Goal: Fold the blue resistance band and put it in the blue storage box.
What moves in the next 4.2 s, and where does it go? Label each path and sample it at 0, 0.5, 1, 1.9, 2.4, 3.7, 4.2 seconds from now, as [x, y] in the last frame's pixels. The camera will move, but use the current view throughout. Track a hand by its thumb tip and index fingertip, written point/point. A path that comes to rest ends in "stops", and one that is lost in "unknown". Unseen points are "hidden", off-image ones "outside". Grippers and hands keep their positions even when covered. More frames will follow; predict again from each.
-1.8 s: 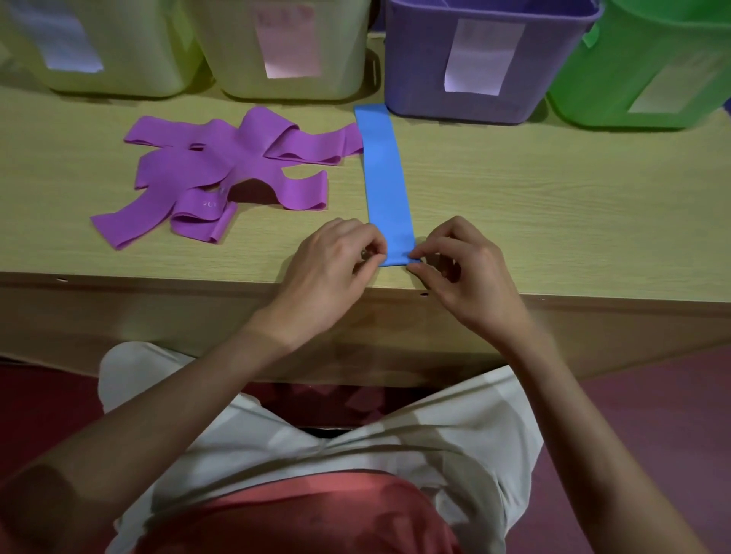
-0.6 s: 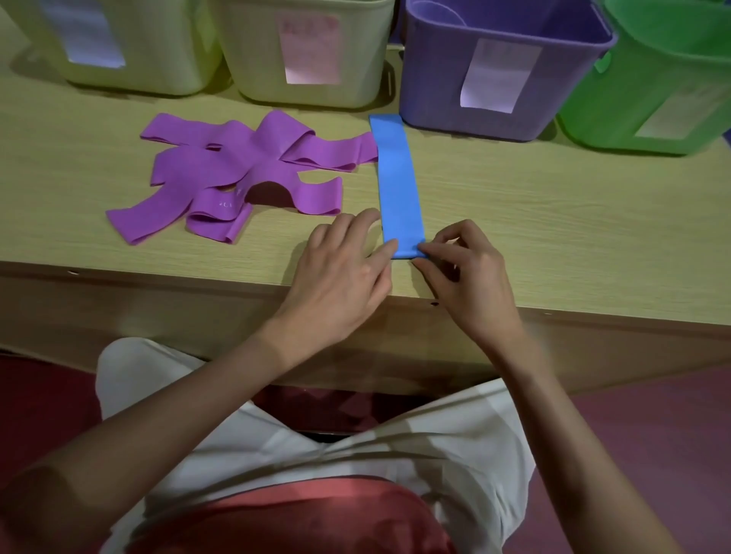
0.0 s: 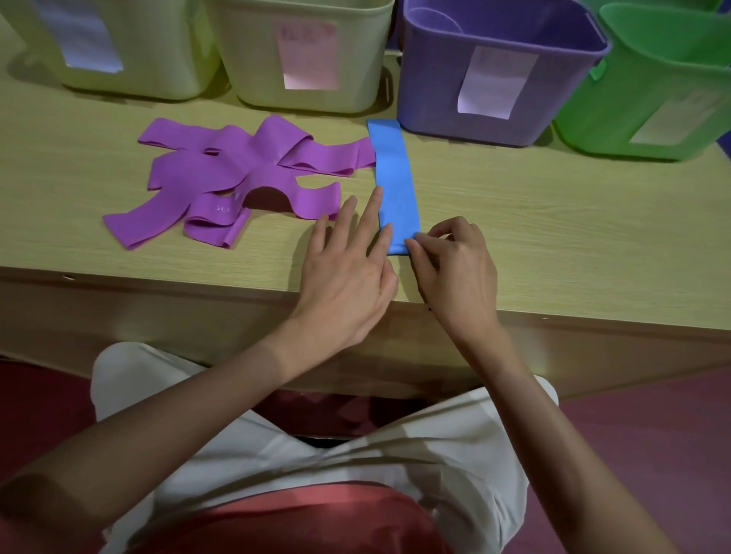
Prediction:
blue resistance band: [395, 188] [394, 180] [395, 176] [400, 158] [412, 87] outside outside
left hand: [388, 259]/[382, 225] [385, 234]/[372, 212] [388, 238]/[386, 225] [396, 193]/[397, 182] [389, 18]/[398, 21] outside outside
right hand: [415, 238]/[418, 239] [406, 219]/[424, 207] [406, 205]/[427, 197] [420, 191]/[414, 187] [433, 36]/[439, 9] outside outside

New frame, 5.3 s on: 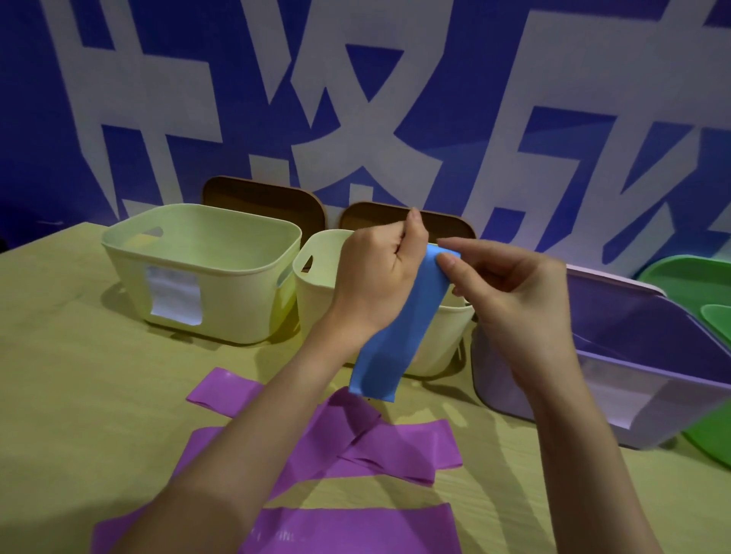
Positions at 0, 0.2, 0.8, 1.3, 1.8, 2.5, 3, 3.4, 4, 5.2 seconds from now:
blue resistance band: [409, 318] [416, 312] [421, 320] [423, 311] [415, 301] [420, 302] [424, 299] [420, 301] [413, 296] [432, 286]
left hand: [414, 206]/[407, 260] [416, 209]/[413, 263] [414, 209]/[416, 262] [423, 212]/[418, 260] [409, 211]/[400, 266] [411, 206]/[411, 263] [416, 208]/[415, 259] [414, 206]/[412, 268] [394, 204]/[400, 266] [422, 209]/[408, 250]
right hand: [442, 256]/[440, 237] [436, 264]/[444, 235] [445, 262]/[447, 238] [449, 261]/[450, 242] [440, 263]/[444, 229] [438, 265]/[441, 237] [453, 256]/[450, 242] [439, 263]/[444, 240] [417, 277]/[424, 242] [445, 262]/[449, 242]

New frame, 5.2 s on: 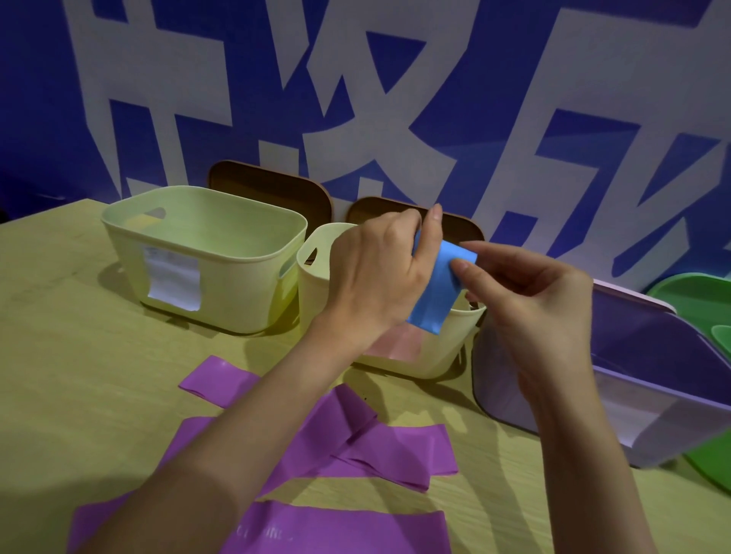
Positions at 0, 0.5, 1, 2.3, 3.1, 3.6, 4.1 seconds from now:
blue resistance band: [440, 286] [437, 280] [435, 281] [441, 263] [391, 359] [339, 418] [204, 345]
left hand: [436, 205]/[418, 247] [411, 196]/[406, 254] [424, 200]/[416, 258] [419, 194]/[416, 258] [376, 265]/[358, 372] [308, 443]/[322, 397] [228, 365]/[238, 359]
right hand: [455, 262]/[461, 242] [447, 256]/[450, 240] [441, 266]/[446, 238] [442, 261]/[451, 233] [388, 360]/[398, 311] [343, 410]/[346, 362] [282, 300]/[292, 282]

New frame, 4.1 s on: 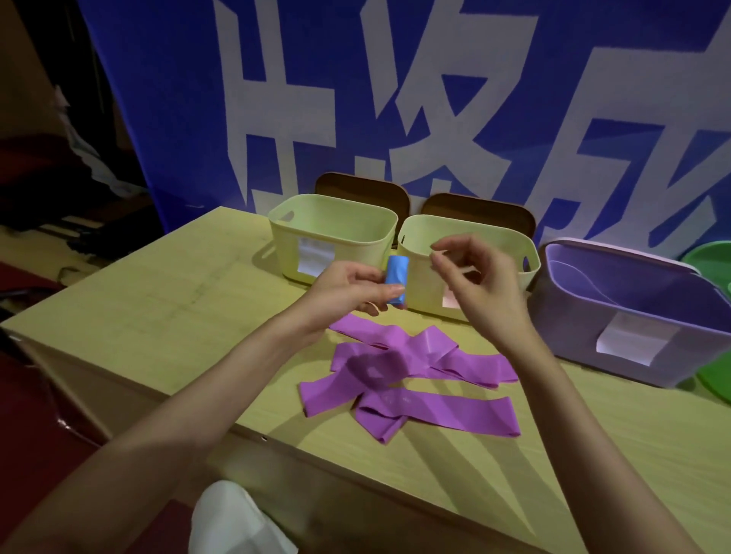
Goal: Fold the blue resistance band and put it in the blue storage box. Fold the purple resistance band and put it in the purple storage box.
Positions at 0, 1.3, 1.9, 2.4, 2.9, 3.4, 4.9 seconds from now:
blue resistance band: [396, 280] [348, 203] [345, 253] [346, 256] [346, 253] [347, 249] hidden
left hand: [401, 292]/[402, 291] [306, 206]/[309, 206] [306, 218]/[313, 226] [306, 219]/[312, 228] [306, 218]/[311, 229] [308, 213]/[312, 215] [326, 379]/[293, 389]
right hand: [429, 259]/[432, 250] [344, 211]/[349, 199] [341, 261]/[341, 254] [336, 253]/[353, 253] [350, 244]/[339, 254] [334, 220]/[339, 222] [448, 334]/[453, 353]

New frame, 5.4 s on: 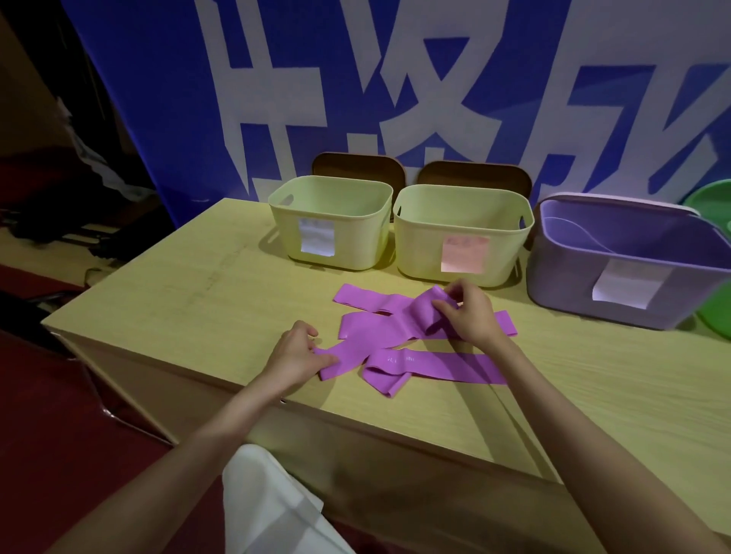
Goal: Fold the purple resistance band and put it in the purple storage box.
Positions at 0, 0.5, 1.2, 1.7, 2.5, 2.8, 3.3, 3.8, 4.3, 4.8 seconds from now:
purple resistance band: [388, 330] [397, 324] [437, 327] [461, 336] [561, 355] [555, 363] [569, 370] [565, 371] stops
left hand: [336, 358]/[315, 335] [313, 330]/[318, 316] [338, 331]/[344, 322] [391, 289]/[396, 282] [526, 291]/[549, 299] [530, 300]/[550, 306] [538, 413]/[547, 412] [564, 453]/[556, 439] [568, 453]/[563, 444] [565, 462]/[554, 458]
right hand: [436, 303]/[446, 296] [475, 302]/[478, 288] [533, 335]/[539, 330] [562, 367]/[562, 363] [597, 437]/[586, 427] [582, 435]/[573, 415] [577, 448]/[575, 434] [585, 450]/[583, 443] [589, 462]/[581, 455] [581, 474]/[576, 461]

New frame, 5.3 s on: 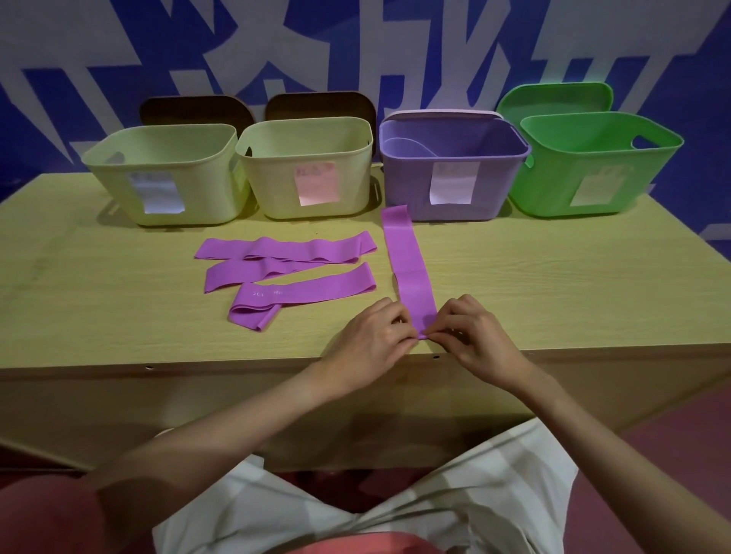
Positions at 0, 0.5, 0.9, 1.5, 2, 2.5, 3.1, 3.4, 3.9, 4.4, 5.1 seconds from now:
left hand: [416, 340]/[413, 335] [412, 326]/[413, 331] [411, 319]/[404, 321] [414, 329]/[409, 319] [411, 332]/[408, 325] [411, 332]/[404, 321] [400, 328]/[397, 311] [408, 324]/[400, 297] [408, 317]/[403, 305] [407, 308]/[404, 299] [407, 300]/[406, 293]
right hand: [428, 337]/[424, 334] [432, 329]/[433, 330] [429, 321]/[436, 316] [430, 323]/[431, 320] [428, 328]/[431, 323] [429, 324]/[430, 316] [427, 311]/[428, 307] [426, 307]/[434, 312] [420, 298]/[429, 302] [424, 315]/[425, 302] [424, 295]/[425, 290]

